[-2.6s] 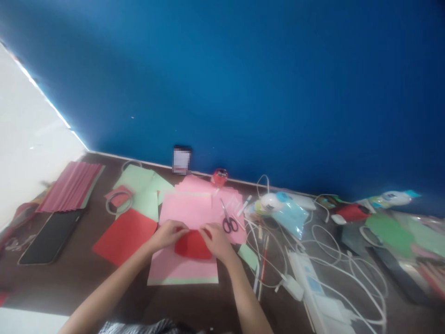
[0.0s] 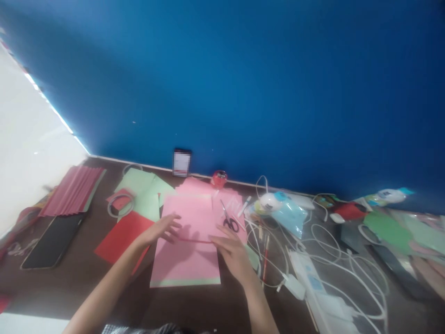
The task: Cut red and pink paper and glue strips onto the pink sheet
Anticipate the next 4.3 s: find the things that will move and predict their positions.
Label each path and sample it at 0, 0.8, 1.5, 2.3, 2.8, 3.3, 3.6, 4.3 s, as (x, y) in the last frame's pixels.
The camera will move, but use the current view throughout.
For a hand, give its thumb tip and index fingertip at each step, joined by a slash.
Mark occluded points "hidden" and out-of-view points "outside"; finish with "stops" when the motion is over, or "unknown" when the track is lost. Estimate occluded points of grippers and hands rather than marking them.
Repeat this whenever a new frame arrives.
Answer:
small folded red paper: (193, 240) (187, 218) (180, 209) (197, 227) (198, 226) (195, 225) (193, 228) (187, 233)
black-handled scissors: (228, 219) (228, 222) (213, 235) (219, 229) (217, 229) (218, 228) (218, 229) (208, 225)
left hand: (175, 213)/(182, 219) (180, 224)/(181, 223) (176, 221)/(176, 216) (186, 235)/(188, 232) (184, 236)/(189, 235) (183, 231)/(187, 229) stops
right hand: (216, 242)/(207, 238) (232, 227)/(232, 225) (214, 237)/(210, 242) (206, 233)/(212, 233) (204, 231)/(211, 231) (208, 231)/(213, 233) (207, 233)/(212, 232) (201, 226)/(204, 226)

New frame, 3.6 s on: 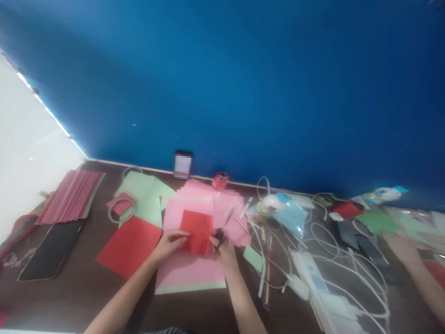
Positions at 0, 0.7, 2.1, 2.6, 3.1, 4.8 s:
small folded red paper: (196, 232) (190, 237) (183, 251) (189, 248) (194, 262) (181, 220)
black-handled scissors: (222, 232) (212, 228) (206, 236) (214, 234) (214, 234) (216, 219)
left hand: (186, 237)/(189, 235) (186, 237)/(190, 233) (193, 226)/(186, 231) (191, 230)/(188, 227) (199, 241)/(197, 244) (176, 200)/(178, 202)
right hand: (211, 236)/(215, 235) (205, 229)/(207, 229) (195, 245)/(202, 239) (205, 240)/(208, 237) (204, 240)/(207, 236) (216, 220)/(211, 224)

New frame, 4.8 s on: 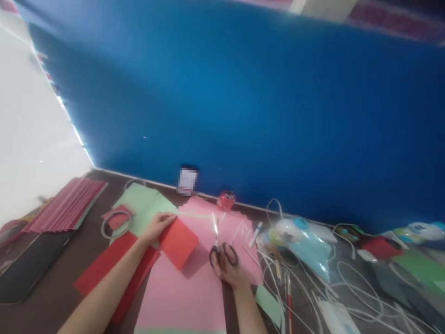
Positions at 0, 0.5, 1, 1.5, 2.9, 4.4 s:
small folded red paper: (179, 242) (177, 242) (180, 246) (178, 256) (182, 247) (178, 266)
black-handled scissors: (219, 244) (220, 260) (216, 258) (214, 260) (216, 255) (211, 265)
left hand: (175, 217)/(177, 220) (173, 216)/(174, 218) (176, 221)/(178, 222) (179, 232)/(179, 229) (186, 230)/(189, 233) (192, 252)/(196, 232)
right hand: (218, 246)/(213, 251) (224, 257)/(216, 265) (220, 254)/(209, 263) (216, 256)/(210, 271) (218, 250)/(216, 262) (211, 261)/(211, 282)

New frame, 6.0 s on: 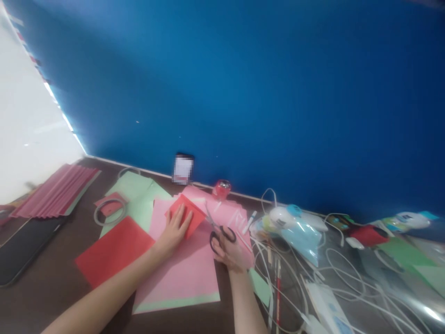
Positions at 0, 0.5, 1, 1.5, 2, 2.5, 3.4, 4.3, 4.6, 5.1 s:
small folded red paper: (186, 214) (184, 214) (182, 213) (180, 213) (177, 213) (172, 223) (168, 243) stops
black-handled scissors: (217, 231) (216, 232) (210, 235) (210, 236) (207, 235) (208, 239) (203, 248) stops
right hand: (220, 224)/(210, 237) (220, 226)/(212, 241) (211, 230)/(204, 249) (212, 230)/(204, 251) (210, 231)/(202, 249) (213, 236)/(205, 251) (208, 244)/(197, 253) (207, 242)/(200, 254) stops

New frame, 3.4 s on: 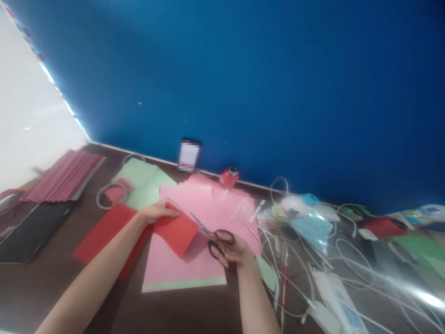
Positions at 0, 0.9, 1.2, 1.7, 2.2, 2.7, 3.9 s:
left hand: (179, 215)/(182, 216) (178, 215)/(182, 215) (179, 215)/(182, 215) (178, 214)/(181, 214) (176, 212)/(184, 210) (192, 220)/(193, 220) (190, 223)/(187, 224)
right hand: (215, 232)/(204, 239) (215, 230)/(207, 241) (215, 229)/(207, 240) (216, 229)/(209, 239) (215, 229)/(207, 239) (216, 230)/(212, 244) (218, 231)/(217, 247)

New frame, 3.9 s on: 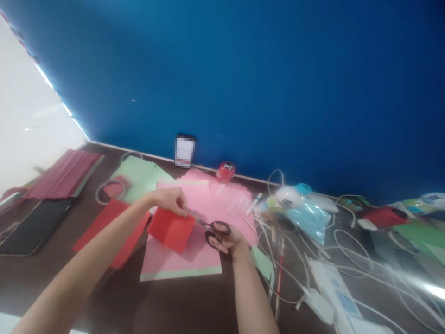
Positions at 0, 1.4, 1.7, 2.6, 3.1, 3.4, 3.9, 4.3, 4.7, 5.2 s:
small folded red paper: (172, 229) (170, 228) (170, 228) (173, 225) (171, 233) (175, 235) (176, 231) (178, 233) (177, 235) (176, 238)
left hand: (186, 216)/(183, 216) (185, 216)/(183, 216) (185, 216)/(182, 216) (182, 216)/(184, 215) (183, 219)/(186, 216) (186, 220)/(191, 217) (184, 219)/(185, 219) (188, 223)/(185, 222) stops

